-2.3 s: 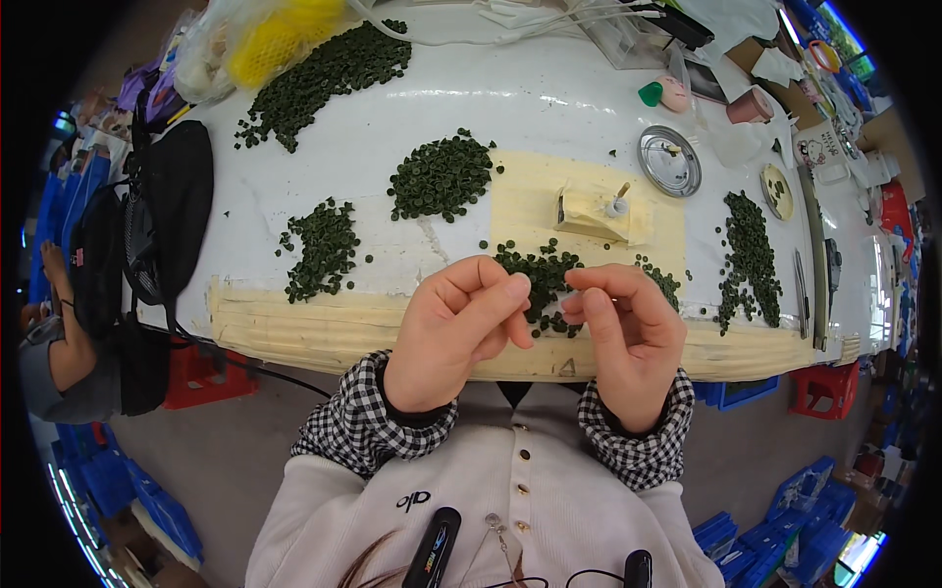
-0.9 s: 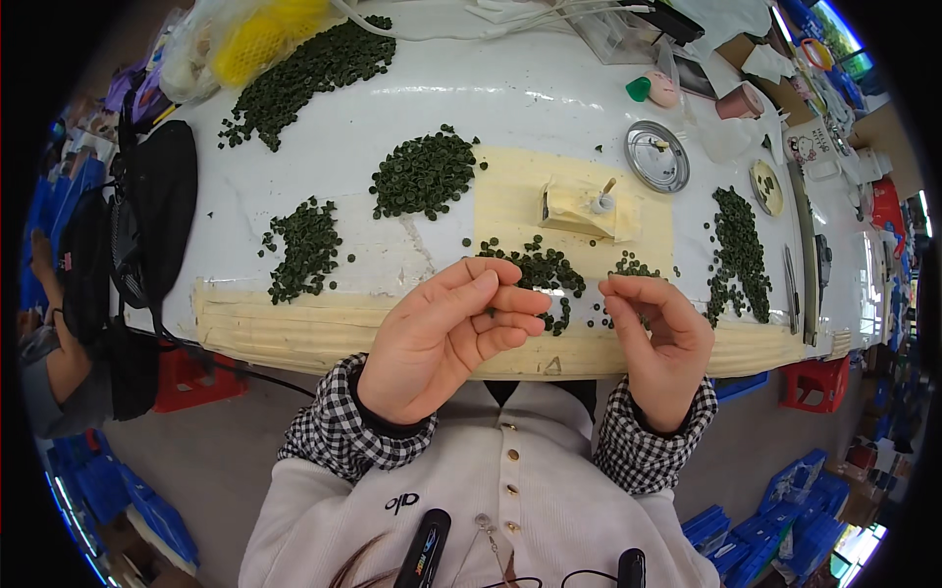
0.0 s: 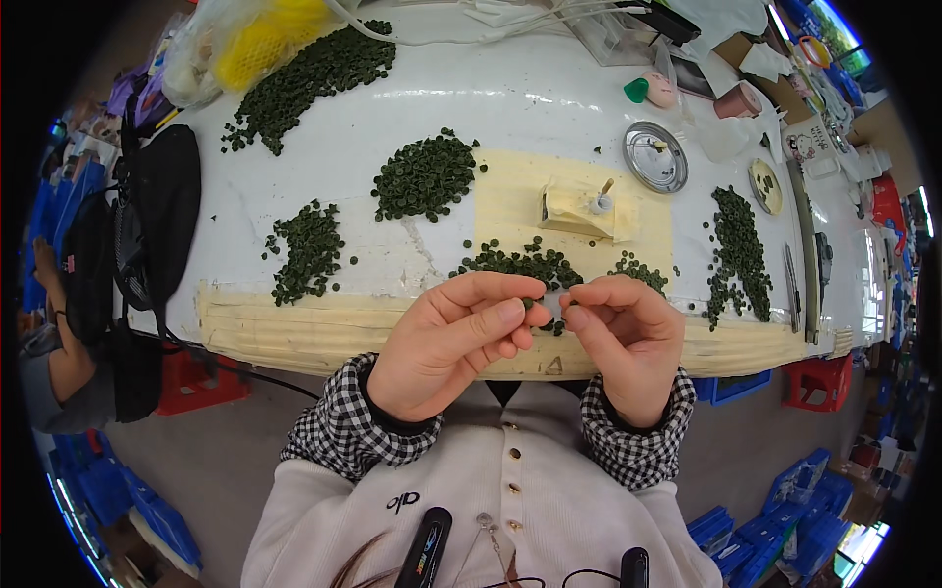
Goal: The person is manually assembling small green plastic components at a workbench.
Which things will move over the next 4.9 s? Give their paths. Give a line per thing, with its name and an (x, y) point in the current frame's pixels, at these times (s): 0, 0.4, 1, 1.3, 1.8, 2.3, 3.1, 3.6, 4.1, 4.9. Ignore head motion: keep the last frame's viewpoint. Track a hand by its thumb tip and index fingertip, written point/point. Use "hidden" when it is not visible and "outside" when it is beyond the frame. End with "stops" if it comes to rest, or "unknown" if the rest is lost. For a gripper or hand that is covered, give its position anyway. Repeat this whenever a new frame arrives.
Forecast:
small green plastic cap: (528, 303) (527, 305) (532, 308) (528, 305) (543, 332) (540, 325) (540, 325) hidden hidden hidden
left hand: (505, 306)/(532, 282) (510, 314)/(524, 292) (518, 314)/(532, 299) (512, 310)/(527, 302) (522, 332)/(534, 328) (522, 333)/(527, 327) (523, 333)/(527, 324) (462, 274)/(468, 249) (426, 255)/(462, 240) (449, 267)/(484, 242)
right hand: (574, 318)/(577, 292) (570, 324)/(571, 301) (548, 319)/(556, 304) (539, 325)/(546, 309) (547, 339)/(561, 324) (553, 330)/(551, 315) (553, 333)/(551, 316) (629, 297)/(637, 290) (614, 297)/(622, 293) (641, 307)/(647, 296)

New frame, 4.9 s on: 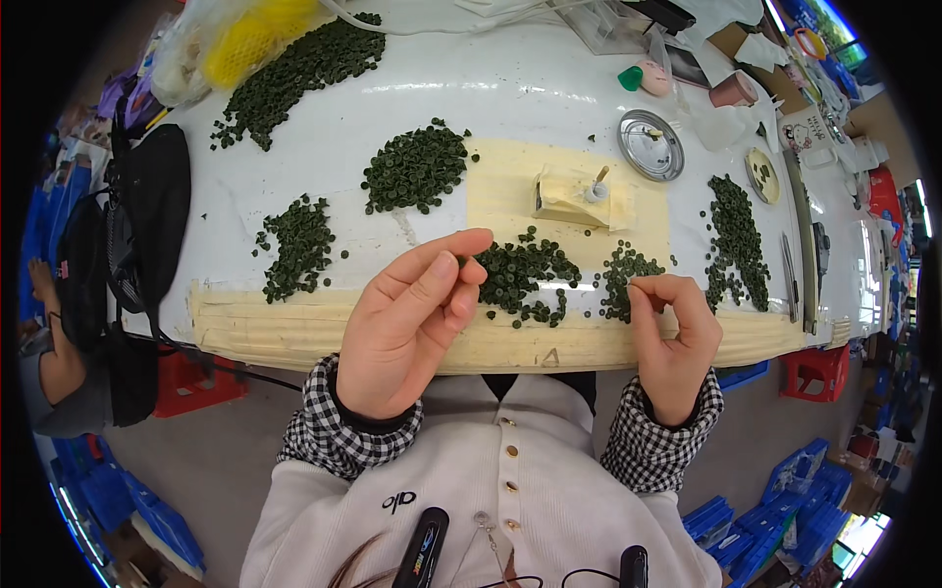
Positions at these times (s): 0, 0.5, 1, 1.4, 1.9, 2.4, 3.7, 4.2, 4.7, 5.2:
small green plastic cap: (461, 262) (496, 281) (530, 300) (536, 309) (536, 312) (540, 313) (546, 316) (541, 310) (546, 319) (547, 315)
left hand: (441, 258)/(476, 233) (502, 295)/(528, 273) (514, 304)/(543, 277) (517, 314)/(529, 294) (526, 327)/(529, 297) (525, 325)/(531, 304) (525, 329)/(535, 308) (521, 317)/(522, 280) (526, 325)/(531, 314) (526, 327)/(533, 313)
right hand: (639, 297)/(645, 286) (589, 314)/(591, 295) (575, 318)/(570, 299) (566, 319)/(561, 303) (564, 321)/(560, 306) (553, 324)/(555, 308) (552, 326)/(567, 306) (550, 318)/(554, 302) stops

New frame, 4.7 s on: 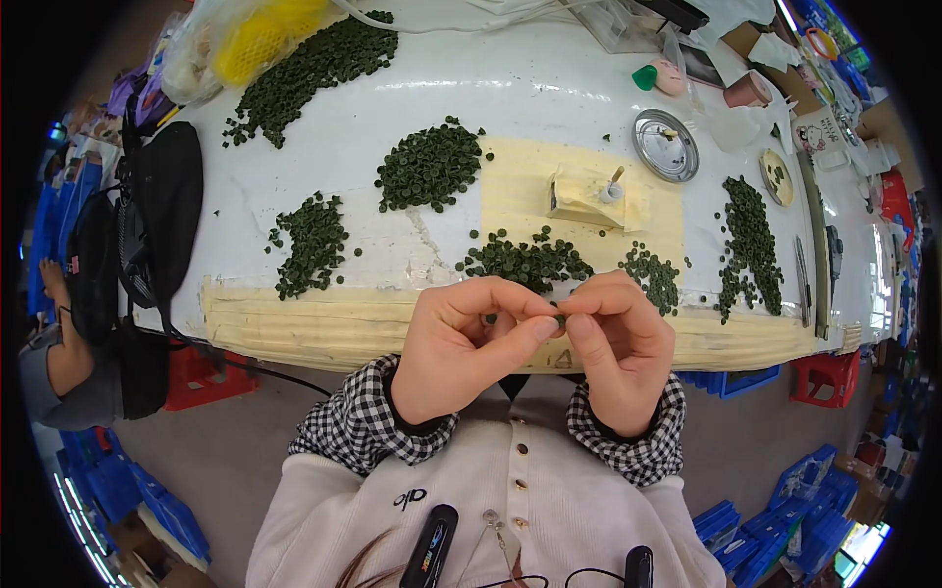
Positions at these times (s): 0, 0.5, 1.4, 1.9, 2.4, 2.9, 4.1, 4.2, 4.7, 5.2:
small green plastic cap: (490, 318) (488, 317) (480, 290) (423, 256) hidden hidden hidden hidden hidden hidden
left hand: (539, 326)/(545, 314) (539, 327)/(547, 313) (500, 296)/(503, 277) (413, 260)/(434, 210) (389, 234)/(418, 210) (360, 212)/(395, 215) (372, 206)/(407, 214) (375, 199)/(409, 207) (384, 215)/(418, 227) (382, 216)/(412, 228)
right hand: (568, 321)/(567, 306) (569, 317)/(566, 301) (656, 292)/(661, 278) (618, 304)/(625, 296) (599, 299)/(605, 291) (618, 282)/(625, 273) (610, 283)/(618, 272) (607, 285)/(614, 274) (596, 302)/(596, 276) (584, 318)/(579, 285)

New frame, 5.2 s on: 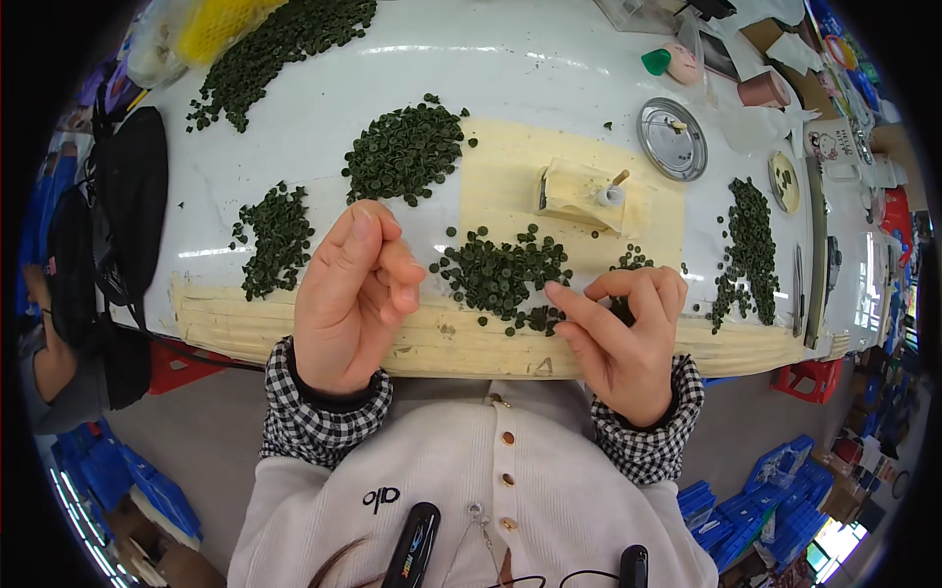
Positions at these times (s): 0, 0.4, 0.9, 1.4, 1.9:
tiny green plastic disc: hidden hidden hidden (597, 331) (549, 336)
left hand: (347, 215)/(381, 230) (356, 212)/(397, 181) (355, 233)/(383, 208) (460, 287)/(490, 282) (475, 279)/(513, 284)
right hand: (570, 324)/(567, 292) (624, 322)/(633, 310) (613, 348)/(613, 327) (606, 334)/(615, 329) (560, 314)/(571, 306)

